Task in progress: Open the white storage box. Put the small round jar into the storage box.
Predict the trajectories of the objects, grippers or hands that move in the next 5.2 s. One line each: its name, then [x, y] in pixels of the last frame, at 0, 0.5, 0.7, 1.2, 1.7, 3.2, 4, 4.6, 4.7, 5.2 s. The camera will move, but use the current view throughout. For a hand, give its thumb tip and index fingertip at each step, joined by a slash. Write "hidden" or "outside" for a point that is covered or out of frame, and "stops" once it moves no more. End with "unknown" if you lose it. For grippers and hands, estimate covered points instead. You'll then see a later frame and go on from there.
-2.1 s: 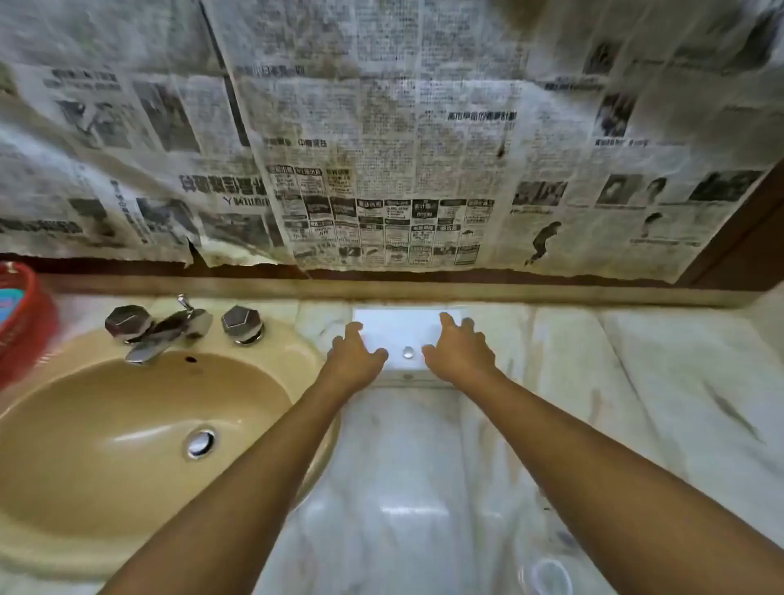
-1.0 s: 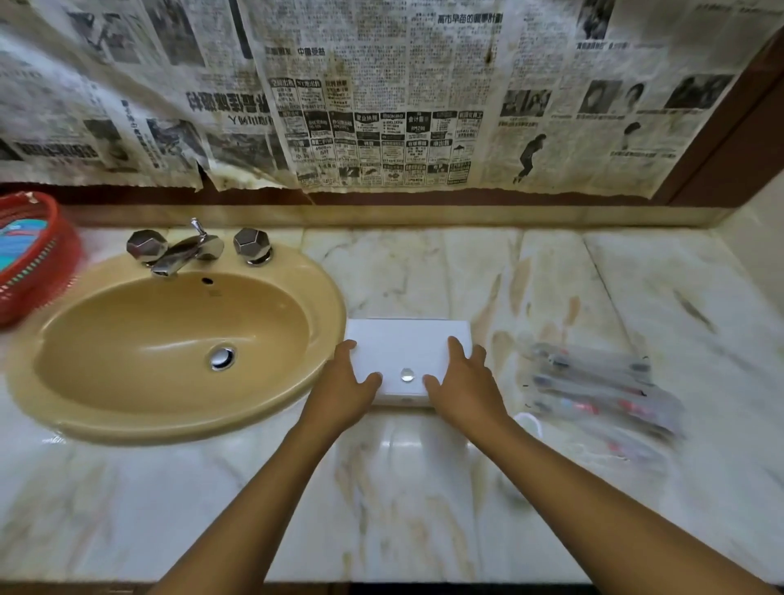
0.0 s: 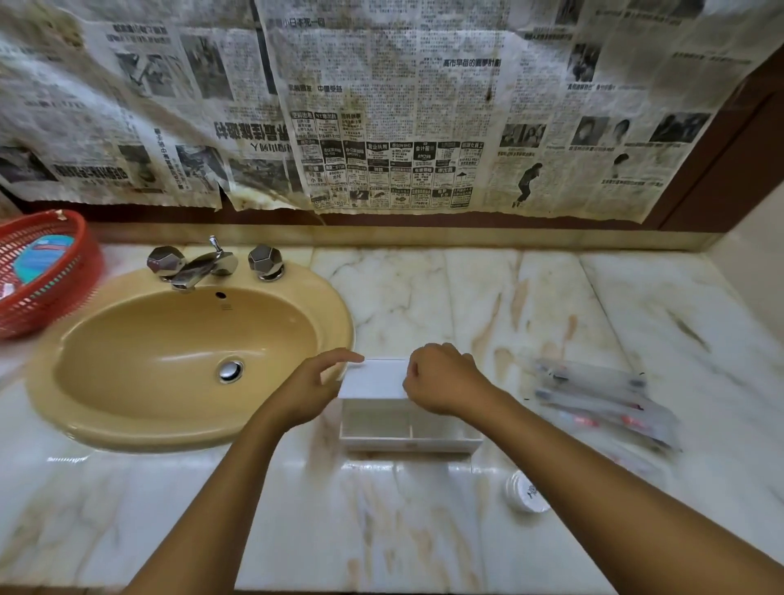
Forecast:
white storage box: [408, 411] [409, 395] [409, 389] [409, 389] [410, 387] [407, 386] [409, 387] [413, 382] stops
small round white jar: hidden hidden hidden [517, 437] [505, 425] [361, 427] [361, 427] hidden hidden hidden
small round white jar: hidden hidden hidden hidden hidden hidden [495, 412] [362, 429] stops
left hand: [346, 380]/[365, 362] [361, 334]/[371, 354] [358, 329]/[374, 337] [349, 336]/[367, 333] [349, 336]/[362, 346] [349, 335]/[363, 351] [348, 335]/[359, 355] [349, 335]/[354, 362] stops
right hand: [417, 373]/[420, 383] [447, 333]/[446, 335] [478, 384]/[481, 389] [523, 432]/[509, 422] [502, 407]/[495, 403] [458, 391]/[449, 380] [483, 405]/[487, 386] [354, 419]/[363, 416] [353, 419]/[368, 416] [369, 412]/[375, 417]

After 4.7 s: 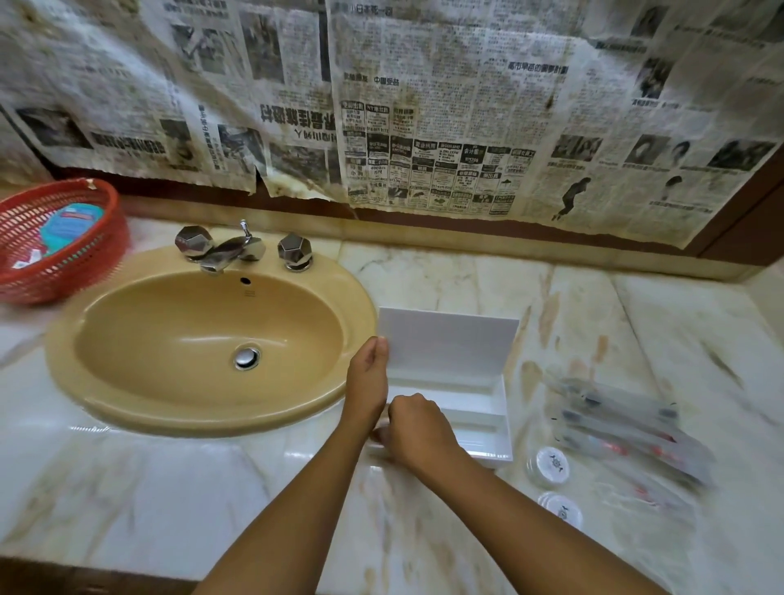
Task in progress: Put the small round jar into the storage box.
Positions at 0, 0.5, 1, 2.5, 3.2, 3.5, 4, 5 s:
small round white jar: [551, 465] [551, 465] [539, 464] [389, 432] [388, 432] [388, 432] [388, 432] hidden
small round white jar: hidden hidden hidden [550, 467] [545, 472] [543, 474] [521, 423] [386, 430]
right hand: [381, 423]/[394, 422] [399, 418]/[403, 423] [540, 443]/[524, 417] [388, 424]/[390, 428] [502, 405]/[492, 392] [541, 456]/[536, 432] [518, 419]/[519, 402] [388, 419]/[397, 427]

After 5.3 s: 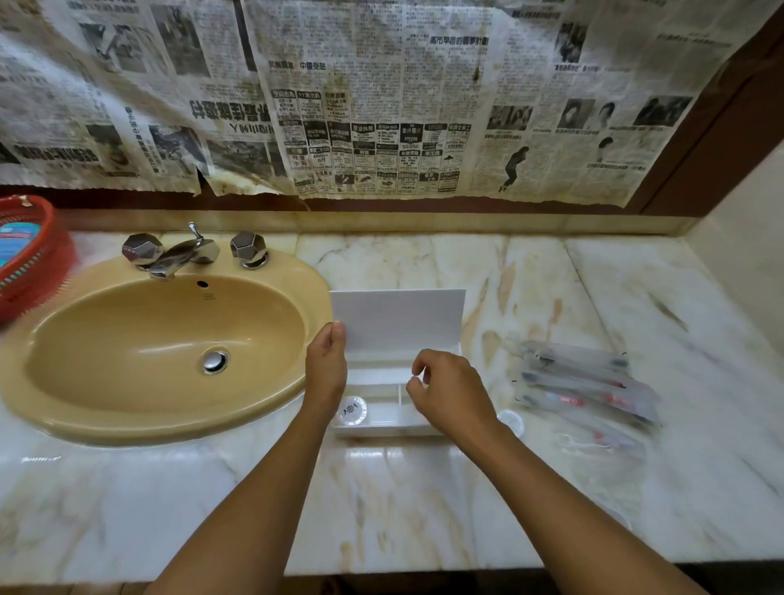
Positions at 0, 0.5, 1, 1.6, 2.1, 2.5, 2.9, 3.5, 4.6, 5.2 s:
small round white jar: [510, 424] [502, 434] [493, 407] [350, 410] [350, 412] [351, 409] [351, 409] [351, 409] hidden hidden
small round white jar: hidden hidden hidden [502, 426] [502, 426] [504, 430] [505, 435] [399, 381] [352, 408] [352, 408]
right hand: [417, 374]/[414, 371] [503, 414]/[491, 398] [493, 400]/[488, 382] [350, 400]/[349, 405] [355, 404]/[360, 409] [467, 374]/[458, 364] [509, 420]/[494, 403] [391, 388]/[396, 378] [427, 377]/[421, 370] [504, 425]/[496, 413]

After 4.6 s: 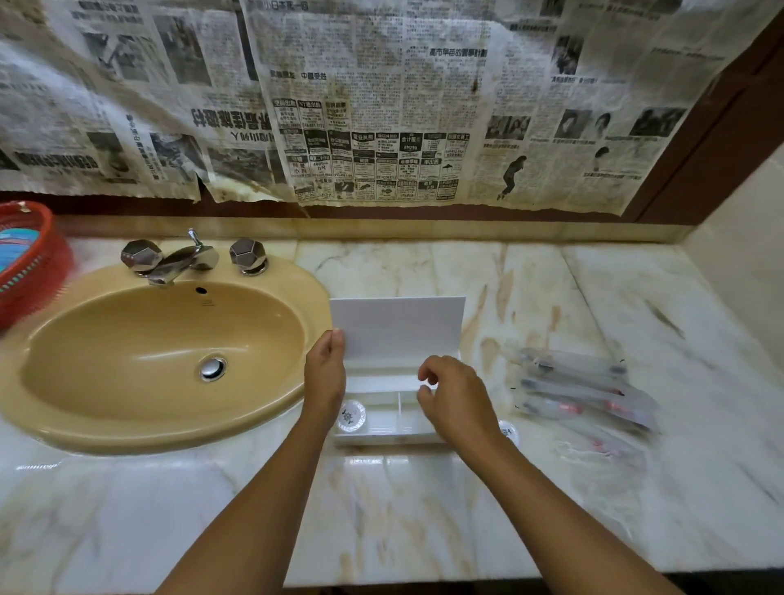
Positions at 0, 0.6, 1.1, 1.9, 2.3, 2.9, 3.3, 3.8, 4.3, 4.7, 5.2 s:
small round white jar: [507, 433] [503, 434] [436, 383] [350, 413] stops
small round white jar: [519, 479] [519, 479] [519, 479] [519, 479] [519, 479] [515, 484] [492, 440] [469, 401] [380, 411] stops
left hand: [336, 330]/[344, 354] [338, 330]/[351, 341] [337, 328]/[344, 354] [338, 328]/[343, 356] [338, 330]/[346, 353] [338, 330]/[355, 342] [338, 331]/[352, 343] [338, 330]/[352, 344] [338, 328]/[345, 353] stops
right hand: [427, 384]/[421, 377] [504, 432]/[496, 420] [427, 390]/[431, 376] [351, 410]/[347, 410] [430, 415]/[424, 399] [516, 478]/[501, 469] [498, 448]/[482, 412] [465, 407]/[466, 382] [377, 397]/[368, 391] [380, 400]/[370, 387] [381, 408]/[376, 395]

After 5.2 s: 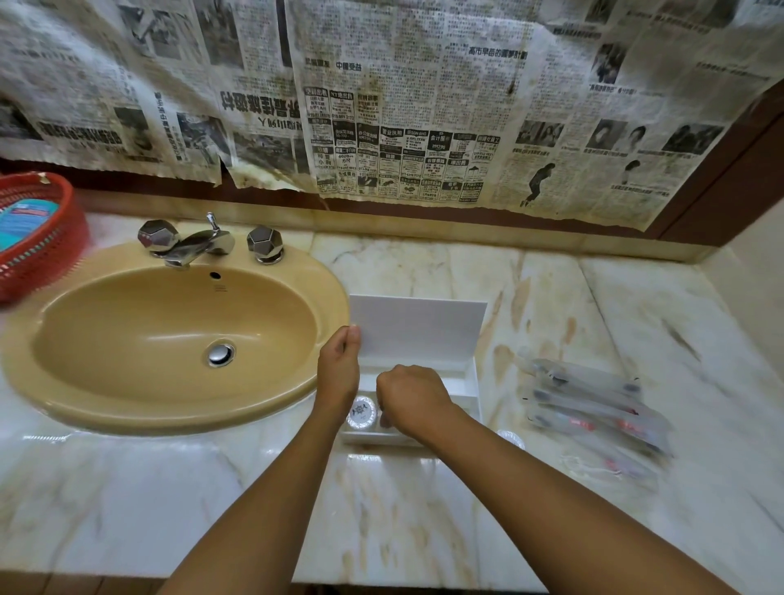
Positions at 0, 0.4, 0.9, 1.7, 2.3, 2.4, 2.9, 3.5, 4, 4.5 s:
small round white jar: [510, 442] [510, 442] [510, 442] [503, 447] [392, 405] [391, 412] [393, 418] stops
small round white jar: hidden hidden hidden hidden [509, 446] [509, 446] [509, 446] [509, 446] [504, 447] [430, 403]
right hand: [393, 408]/[388, 394] [397, 399]/[383, 390] [403, 399]/[405, 406] [509, 447]/[500, 422] [398, 409]/[385, 397] [397, 402]/[384, 398] [403, 406]/[389, 395] [437, 398]/[422, 390] [509, 440]/[500, 426] [423, 408]/[425, 385]

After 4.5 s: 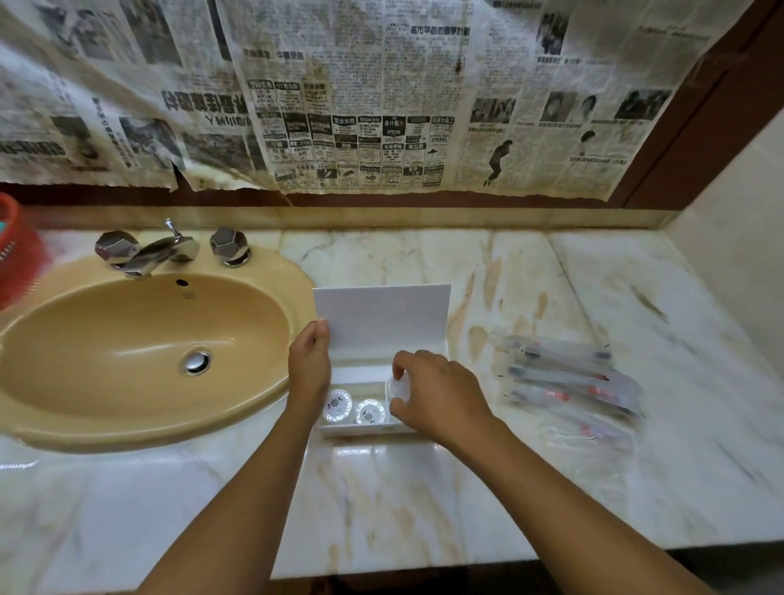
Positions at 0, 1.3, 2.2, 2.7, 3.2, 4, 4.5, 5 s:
small round white jar: [399, 389] [370, 411] [370, 411] hidden hidden hidden hidden hidden
small round white jar: hidden [487, 419] [446, 381] [368, 403] [368, 410] [370, 410] [370, 410] hidden
small round white jar: hidden hidden hidden [479, 424] [479, 424] [477, 424] [412, 378] [367, 410]
right hand: [393, 394]/[395, 372] [402, 383]/[393, 385] [434, 387]/[442, 362] [371, 396]/[363, 386] [368, 407]/[367, 406] [482, 420]/[469, 405] [403, 376]/[409, 360] [390, 401]/[373, 406]

